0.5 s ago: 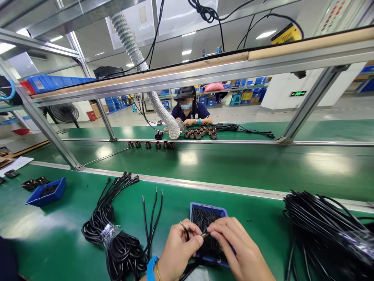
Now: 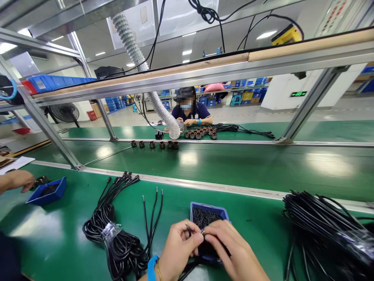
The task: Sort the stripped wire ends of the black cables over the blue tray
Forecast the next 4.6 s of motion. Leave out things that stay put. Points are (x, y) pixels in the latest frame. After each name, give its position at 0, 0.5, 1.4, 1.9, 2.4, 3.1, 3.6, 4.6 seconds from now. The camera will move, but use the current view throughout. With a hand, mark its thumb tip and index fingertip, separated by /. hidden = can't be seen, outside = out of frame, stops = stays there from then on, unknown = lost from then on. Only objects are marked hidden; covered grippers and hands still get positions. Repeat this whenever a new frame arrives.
left hand: (207, 233)/(201, 237) (208, 235)/(201, 239) (206, 231)/(200, 236) (212, 244)/(205, 245) (212, 245)/(205, 245) (205, 239)/(200, 236) (196, 229)/(195, 232) (202, 239)/(199, 237)
right hand: (209, 236)/(201, 234) (216, 231)/(212, 229) (214, 234)/(206, 225) (214, 230)/(215, 223) (215, 231)/(213, 226) (208, 238)/(205, 229) (217, 259)/(216, 263) (215, 234)/(212, 233)

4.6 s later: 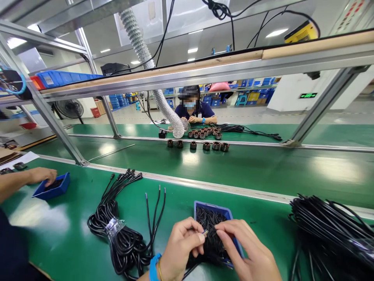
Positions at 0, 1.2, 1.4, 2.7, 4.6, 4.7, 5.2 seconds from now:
black cables with stripped ends: (196, 239) (198, 239) (200, 239) (199, 242) (188, 218) (206, 227) (200, 220)
left hand: (206, 238)/(203, 236) (210, 238)/(207, 240) (213, 239)/(211, 238) (208, 242)/(206, 245) (201, 223)/(199, 223) (215, 242)/(212, 243) (209, 221)/(206, 224)
right hand: (220, 234)/(217, 233) (220, 240)/(215, 235) (227, 244)/(212, 230) (214, 235)/(210, 235) unknown

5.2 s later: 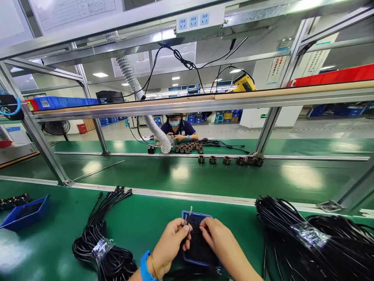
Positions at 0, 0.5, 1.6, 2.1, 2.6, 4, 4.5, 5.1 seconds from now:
black cables with stripped ends: (186, 227) (183, 231) (185, 234) (185, 233) (185, 232) (185, 236) (187, 233) (183, 238)
left hand: (193, 226)/(192, 231) (194, 231)/(189, 238) (197, 235)/(191, 242) (197, 233)/(191, 242) (195, 232)/(192, 238) (194, 244)/(188, 237) (194, 233)/(192, 230) (191, 233)/(191, 240)
right hand: (204, 226)/(202, 231) (199, 231)/(196, 233) (198, 235)/(197, 242) (198, 233)/(195, 234) (197, 237)/(190, 234) (195, 249)/(195, 254) (201, 232)/(197, 235) (203, 231)/(201, 236)

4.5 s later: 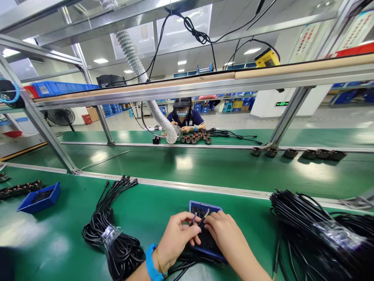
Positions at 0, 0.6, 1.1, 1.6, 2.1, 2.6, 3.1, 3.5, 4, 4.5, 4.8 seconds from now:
black cables with stripped ends: (195, 225) (191, 230) (194, 232) stops
left hand: (203, 226)/(200, 222) (200, 225)/(199, 233) (202, 230)/(201, 236) (204, 227)/(204, 234) (203, 230)/(201, 237) (208, 232)/(206, 238) (203, 227)/(199, 233) (201, 230)/(198, 233) (203, 231)/(199, 234) (200, 238)/(201, 234) (202, 244)/(197, 233)
right hand: (208, 223)/(204, 226) (213, 224)/(211, 229) (213, 225)/(211, 230) (209, 228)/(206, 234) (212, 229)/(210, 226) (216, 232)/(210, 226) (209, 224)/(208, 222) (212, 222)/(209, 221) (211, 227)/(208, 227) (208, 233)/(205, 234) (203, 234)/(201, 239)

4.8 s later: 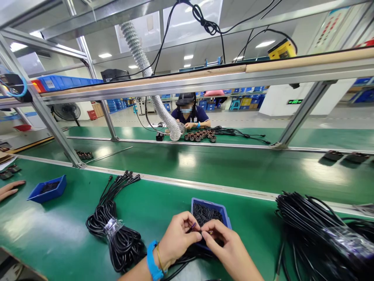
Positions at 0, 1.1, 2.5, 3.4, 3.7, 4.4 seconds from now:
left hand: (203, 241)/(198, 230) (202, 220)/(196, 224) (202, 228)/(203, 229) (198, 227)/(197, 228) unknown
right hand: (204, 231)/(202, 235) (208, 213)/(207, 218) (210, 227)/(206, 228) (208, 219)/(207, 222) (211, 216)/(208, 215) (208, 223)/(205, 223)

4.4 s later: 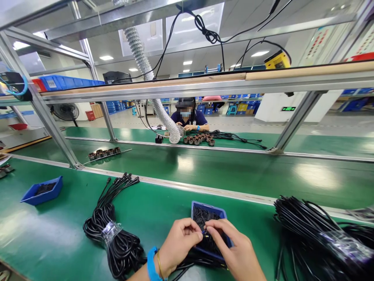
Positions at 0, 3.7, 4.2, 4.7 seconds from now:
plastic-wrapped black cable bundle: (111, 232) (175, 162) (207, 156) (211, 154)
left hand: (204, 237)/(202, 237) (143, 148)/(141, 160) (178, 147)/(178, 149) (170, 148)/(172, 150)

